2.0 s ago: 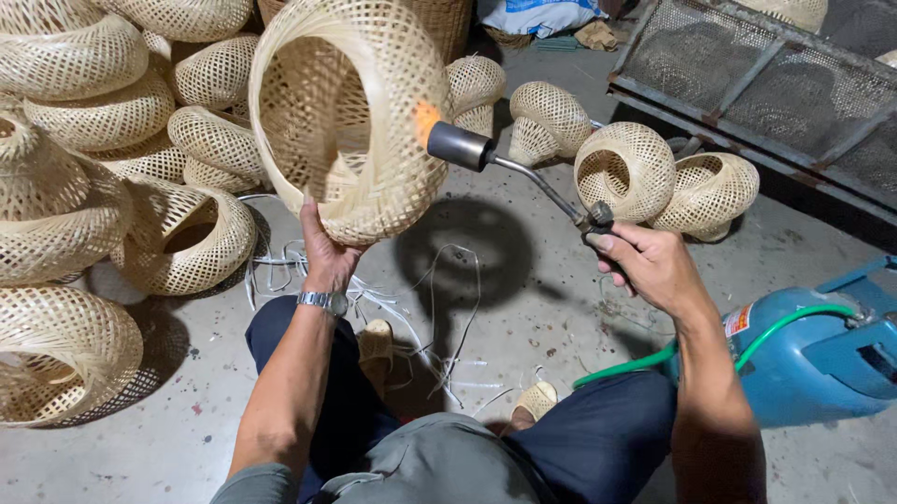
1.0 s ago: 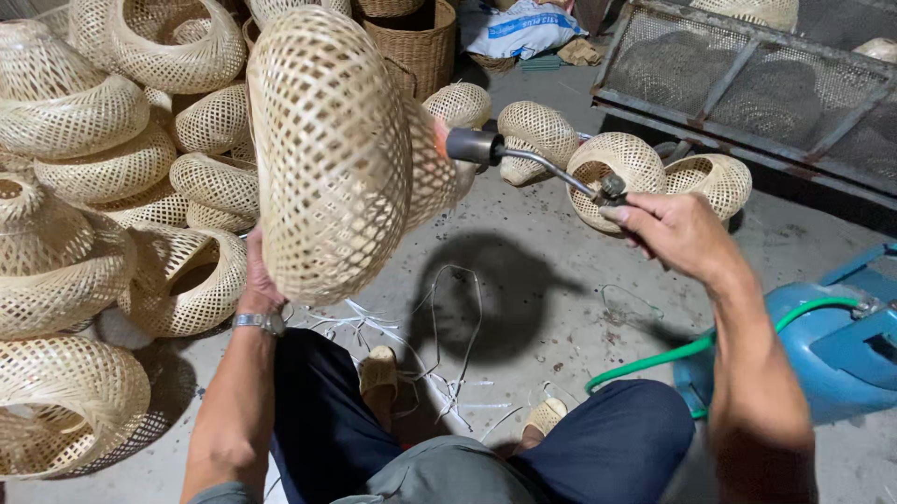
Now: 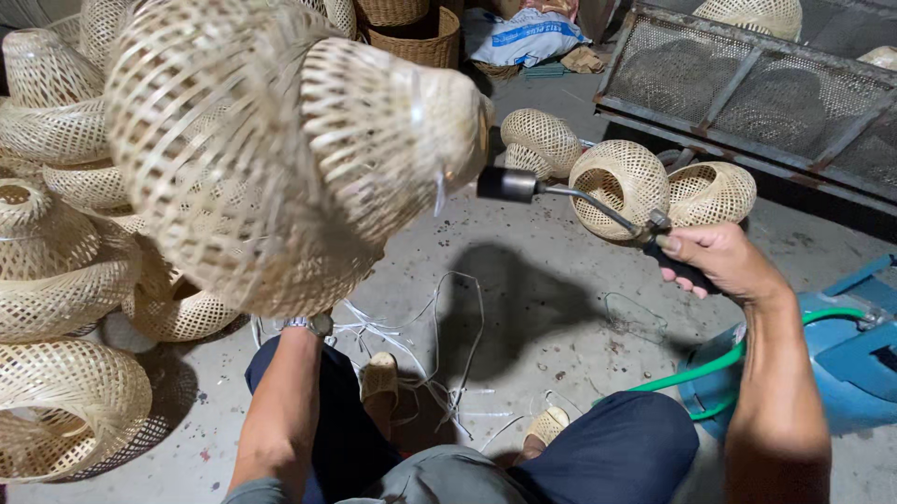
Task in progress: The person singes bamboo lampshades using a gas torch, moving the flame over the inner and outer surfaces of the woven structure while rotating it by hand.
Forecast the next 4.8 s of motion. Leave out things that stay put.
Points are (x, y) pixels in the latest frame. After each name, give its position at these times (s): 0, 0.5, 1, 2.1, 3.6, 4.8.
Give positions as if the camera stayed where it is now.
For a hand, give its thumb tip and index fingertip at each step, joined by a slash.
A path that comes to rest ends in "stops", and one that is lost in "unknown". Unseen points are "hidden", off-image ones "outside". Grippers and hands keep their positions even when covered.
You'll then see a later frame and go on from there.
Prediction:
woven bamboo lampshade: (280, 151) (293, 149) (348, 144) (334, 155) (290, 166) (367, 148)
gas torch with green hose: (591, 202) (599, 172) (561, 151) (591, 129) (579, 184) (565, 153)
left hand: (286, 229)/(313, 204) (282, 227)/(304, 204) (279, 221)/(306, 202) (278, 223)/(315, 206) (266, 228)/(298, 206) (361, 258)/(334, 252)
right hand: (670, 238)/(663, 258) (670, 225)/(659, 239) (649, 198)/(635, 207) (666, 189)/(658, 206) (637, 220)/(629, 230) (520, 239)/(536, 236)

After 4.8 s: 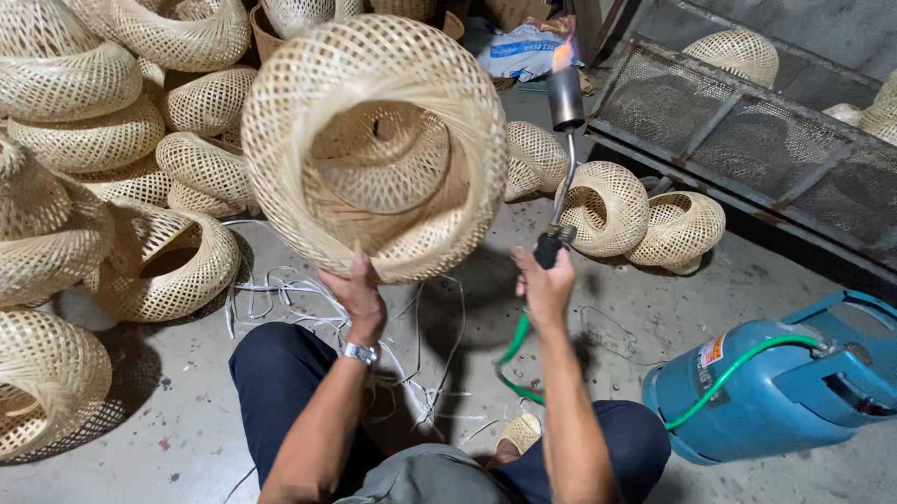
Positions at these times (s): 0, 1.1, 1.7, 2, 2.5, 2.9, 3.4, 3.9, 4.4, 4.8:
woven bamboo lampshade: (374, 147) (453, 299) (396, 258) (380, 241) (365, 220) (365, 213) (367, 217) (359, 209) (377, 199) (373, 173)
gas torch with green hose: (569, 171) (506, 231) (566, 252) (566, 232) (587, 226) (587, 213) (597, 188) (609, 208) (590, 221) (561, 257)
left hand: (358, 255)/(329, 247) (405, 294)/(360, 238) (345, 275)/(313, 230) (317, 264)/(287, 201) (285, 244)/(266, 196) (279, 238)/(272, 219) (280, 237)/(277, 218) (272, 234)/(268, 225) (290, 240)/(318, 229) (298, 230)/(334, 217)
right hand: (519, 250)/(533, 249) (537, 291)/(558, 285) (619, 301)/(625, 313) (632, 276)/(636, 290) (662, 269)/(666, 286) (659, 263)/(672, 283) (658, 232)/(672, 256) (669, 249)/(672, 267) (654, 278)/(657, 298) (617, 309)/(624, 329)

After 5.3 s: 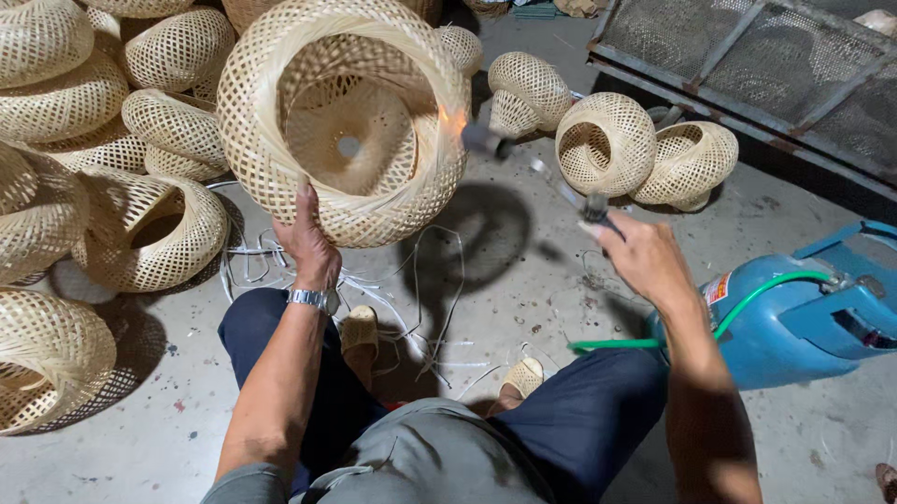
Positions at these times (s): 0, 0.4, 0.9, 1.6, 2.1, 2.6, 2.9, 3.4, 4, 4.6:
woven bamboo lampshade: (343, 119) (362, 118) (391, 112) (426, 121) (421, 106) (463, 102) (453, 108) (420, 103) (411, 135) (479, 194)
gas torch with green hose: (549, 178) (501, 151) (476, 158) (476, 158) (535, 97) (504, 194) (493, 210) (433, 142) (603, 116) (630, 113)
left hand: (304, 187)/(286, 180) (335, 188)/(286, 186) (363, 191)/(292, 177) (359, 196)/(320, 171) (373, 166)/(306, 138) (411, 178)/(323, 99) (362, 153)/(301, 83) (320, 167)/(306, 147) (368, 223)/(342, 214) (368, 196)/(329, 161)
right hand: (593, 229)/(596, 224) (542, 203)/(560, 186) (511, 200)/(533, 190) (501, 201)/(520, 192) (562, 166)/(588, 152) (543, 222)/(556, 205) (540, 237)/(548, 214) (494, 198)/(506, 184) (522, 194)/(552, 200) (574, 191)/(598, 200)

